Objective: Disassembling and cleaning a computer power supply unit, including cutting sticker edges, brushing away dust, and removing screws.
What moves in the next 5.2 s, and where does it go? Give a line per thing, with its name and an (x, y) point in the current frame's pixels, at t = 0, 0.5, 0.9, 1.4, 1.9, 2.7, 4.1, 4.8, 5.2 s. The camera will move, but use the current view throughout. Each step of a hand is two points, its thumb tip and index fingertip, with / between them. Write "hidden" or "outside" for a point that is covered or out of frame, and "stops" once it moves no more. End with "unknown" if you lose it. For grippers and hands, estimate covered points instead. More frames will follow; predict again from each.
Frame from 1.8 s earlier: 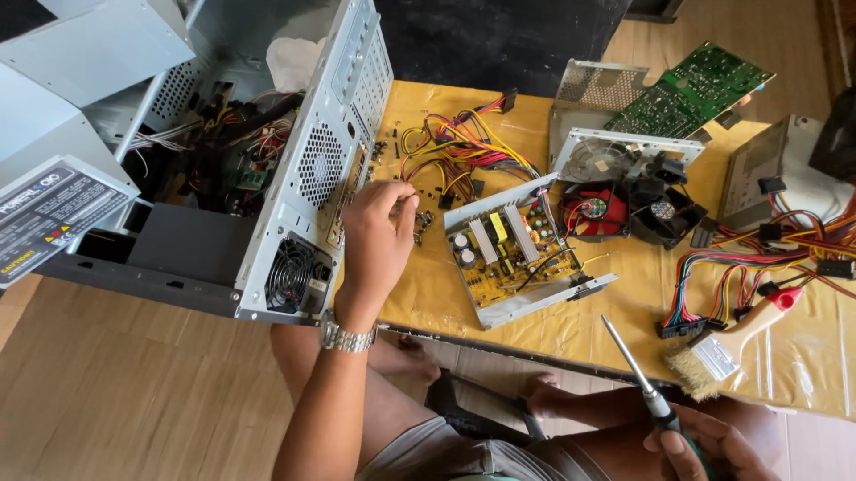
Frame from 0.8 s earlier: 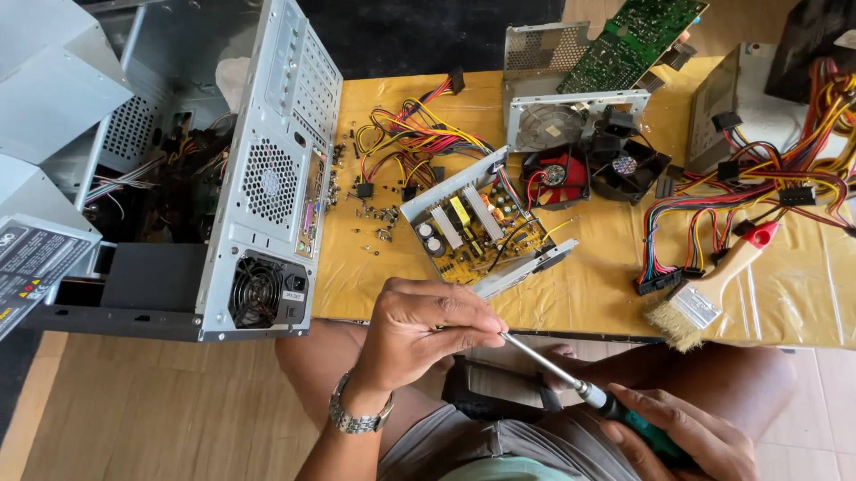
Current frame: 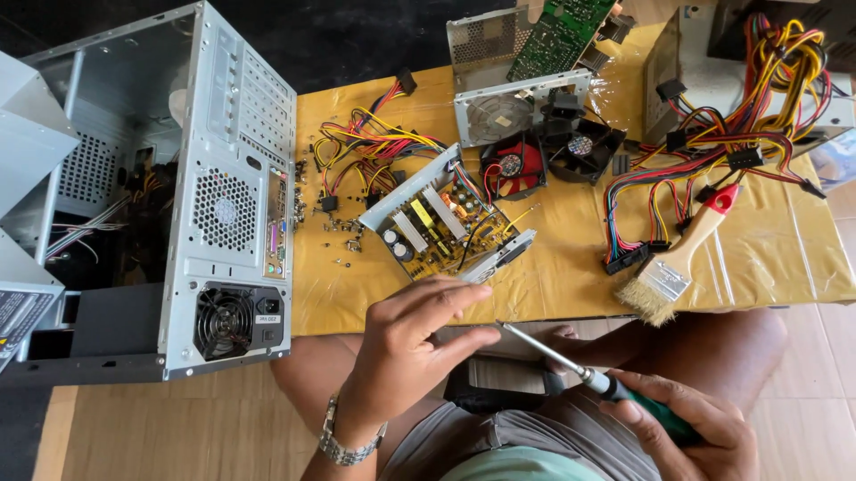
green-handled screwdriver: (601, 382) (613, 362) (588, 354) (575, 346) (575, 336) (586, 345) (594, 358) stops
open power supply unit with yellow circuit board: (445, 224) (439, 219) (440, 232) (439, 232) (439, 230) (442, 228) (459, 241) stops
small silver screw: (500, 323) (523, 283) (488, 273) (481, 270) (480, 258) (492, 258) hidden hidden hidden
left hand: (496, 329)/(486, 291) (481, 263)/(483, 239) (463, 245)/(465, 213) (467, 243)/(458, 219) (468, 243)/(463, 228) (469, 245)/(464, 225) (510, 279)/(516, 269) stops
right hand: (616, 407)/(615, 375) (633, 399)/(627, 362) (603, 396)/(605, 347) (593, 388)/(595, 342) (588, 378)/(588, 328) (601, 383)/(607, 342) (613, 384)/(612, 356) (609, 393)/(622, 368) (620, 377)/(602, 364)

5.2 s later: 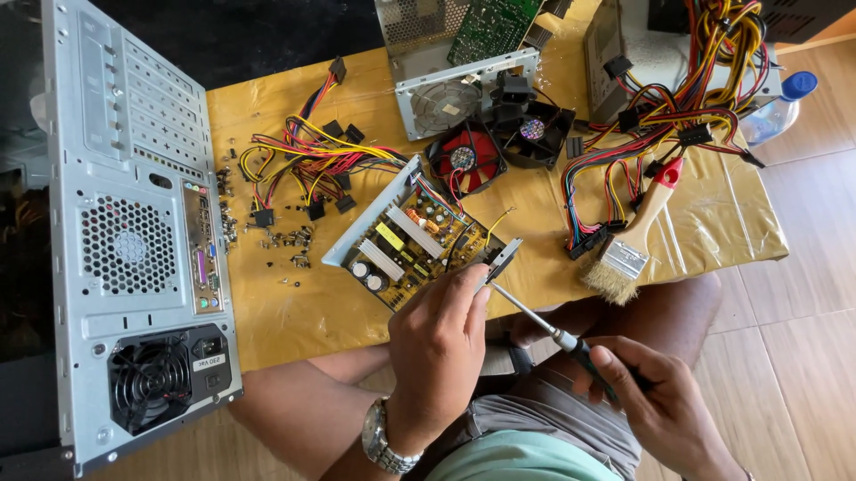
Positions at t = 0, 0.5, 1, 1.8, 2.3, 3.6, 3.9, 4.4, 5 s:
green-handled screwdriver: (570, 343) (568, 347) (574, 350) (743, 275) (680, 208) (668, 203) stops
open power supply unit with yellow circuit board: (420, 243) (424, 246) (428, 247) (424, 244) (409, 247) (387, 247) (387, 251) (410, 254) (393, 269)
red-bladed cooling fan: (464, 158) (464, 158) (464, 158) (464, 158) (464, 158) (464, 158) (464, 158) (464, 158) (508, 179)
left hand: (481, 282)/(485, 268) (486, 282)/(486, 268) (486, 285)/(483, 267) (480, 306)/(466, 286) (456, 329)/(437, 306) (419, 354)/(402, 324) (358, 365)/(353, 321) (427, 340)/(427, 330) (378, 385)/(401, 316)
right hand: (593, 360)/(573, 347) (591, 381)/(572, 341) (601, 380)/(583, 348) (760, 301)/(773, 289) (655, 250)/(684, 225) (481, 221)/(487, 220) (536, 267)/(539, 268) (512, 167)/(520, 156) (545, 217)/(557, 195)

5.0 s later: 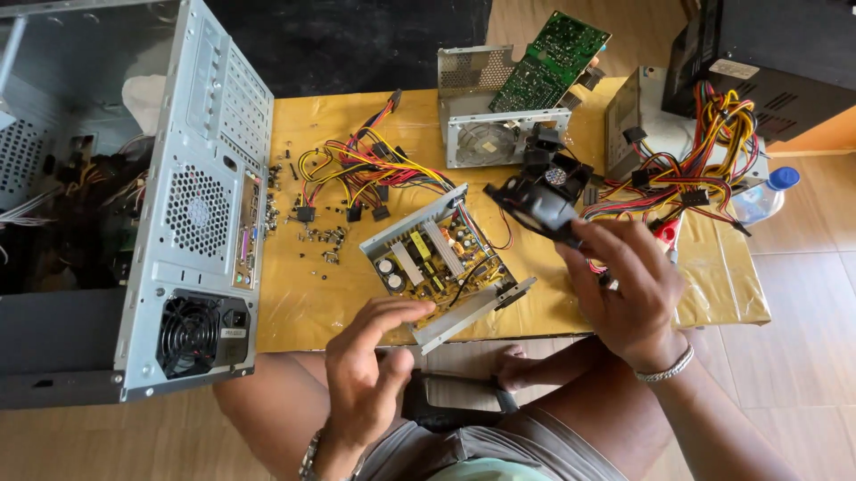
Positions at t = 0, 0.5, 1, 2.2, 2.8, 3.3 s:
red-bladed cooling fan: (538, 210) (470, 286) (399, 258) (444, 310) (453, 309) (451, 312)
left hand: (414, 357)/(430, 311) (472, 359)/(426, 264) (374, 300)/(389, 306) (417, 337)/(421, 304) (421, 333)/(434, 309) (459, 341)/(441, 303)
right hand: (566, 245)/(579, 227) (501, 366)/(522, 309) (476, 261)/(471, 252) (472, 302)/(462, 290) (481, 296)/(465, 291) (477, 294)/(467, 296)

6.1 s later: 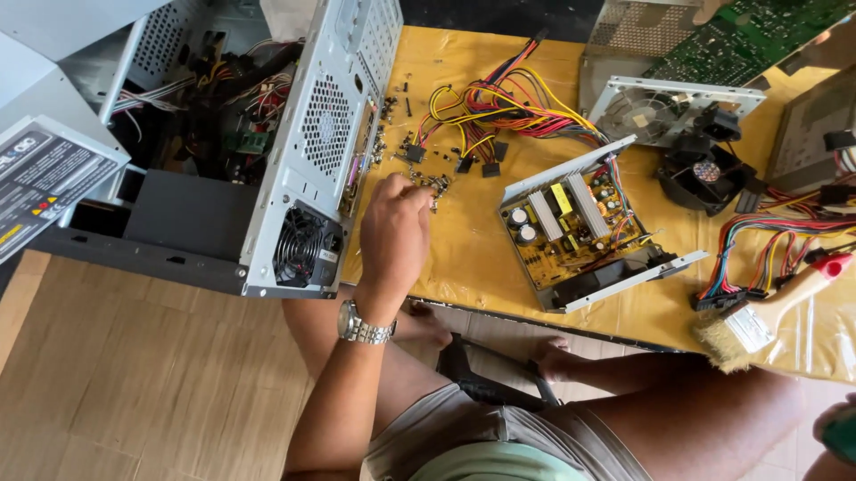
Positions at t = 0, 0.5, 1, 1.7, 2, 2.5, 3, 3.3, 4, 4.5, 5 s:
green-handled screwdriver: hidden (811, 396) (646, 426) (662, 424) (666, 440) (694, 398) (683, 379) (685, 380) (670, 381) (682, 380) (671, 379)
open power supply unit with yellow circuit board: (588, 227) (588, 227) (588, 227) (588, 227) (588, 227) (661, 227) (635, 220) (627, 217) (610, 213) (604, 217) (597, 217)
small silver screw: hidden hidden (561, 309) (612, 339) (600, 353) (636, 296) (629, 283) hidden hidden hidden hidden
left hand: (424, 198)/(431, 194) (435, 194)/(434, 192) (550, 313)/(560, 294) (608, 346)/(615, 334) (630, 363)/(633, 357) (678, 304)/(679, 261) (661, 289)/(665, 267) stops

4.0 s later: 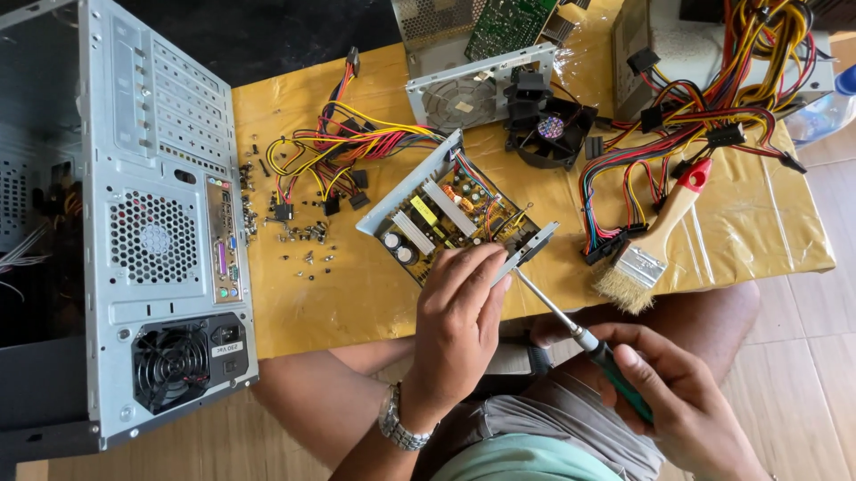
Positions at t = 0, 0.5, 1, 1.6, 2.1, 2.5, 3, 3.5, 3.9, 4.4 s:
green-handled screwdriver: (590, 343) (598, 339) (588, 343) (612, 346) (585, 350) (573, 367) (549, 406) (559, 418) (554, 398) (545, 391)
small silver screw: hidden hidden hidden hidden hidden hidden hidden (454, 366) (474, 329) (464, 323)
left hand: (504, 276)/(504, 251) (507, 276)/(507, 250) (509, 278)/(509, 252) (493, 291)/(484, 254) (289, 267)/(285, 259) (297, 249)/(290, 250) (417, 367)/(412, 348) (458, 378)/(452, 363) (465, 339)/(445, 303) (448, 333)/(444, 315)
right hand: (620, 359)/(594, 337) (614, 374)/(616, 341) (606, 369)/(609, 349) (629, 360)/(629, 342) (597, 370)/(601, 345) (588, 387)/(592, 361) (555, 425)/(564, 394) (581, 431)/(569, 402) (575, 427)/(569, 394) (550, 417)/(557, 391)

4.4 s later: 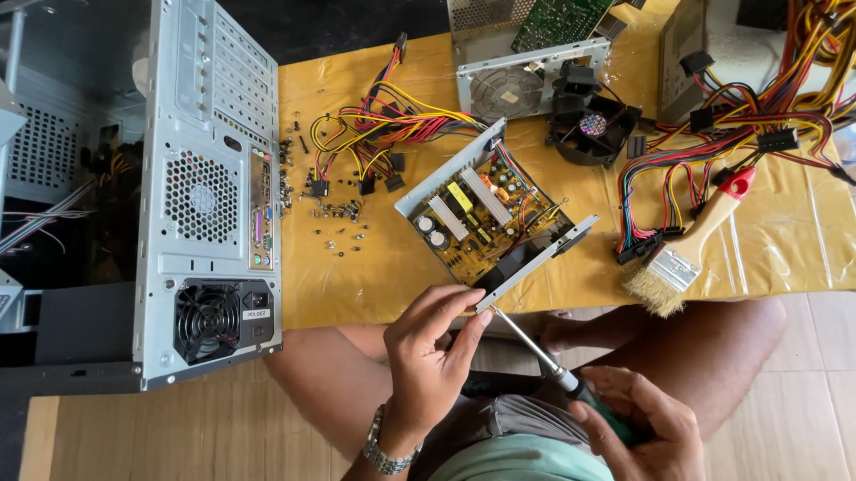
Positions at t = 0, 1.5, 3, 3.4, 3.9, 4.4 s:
green-handled screwdriver: (570, 382) (570, 390) (569, 384) (572, 381) (591, 378) (602, 382)
small silver screw: (492, 309) (508, 313) (505, 309) (510, 307) hidden hidden
left hand: (484, 311)/(482, 293) (472, 307)/(472, 293) (476, 307)/(476, 293) (476, 309)/(477, 294) (471, 313)/(468, 290) (342, 207)/(350, 197)
right hand: (574, 407)/(582, 384) (575, 423)/(580, 408) (581, 404)/(575, 399) (571, 419)/(567, 392) (580, 394)/(586, 382) (591, 398)/(608, 365)

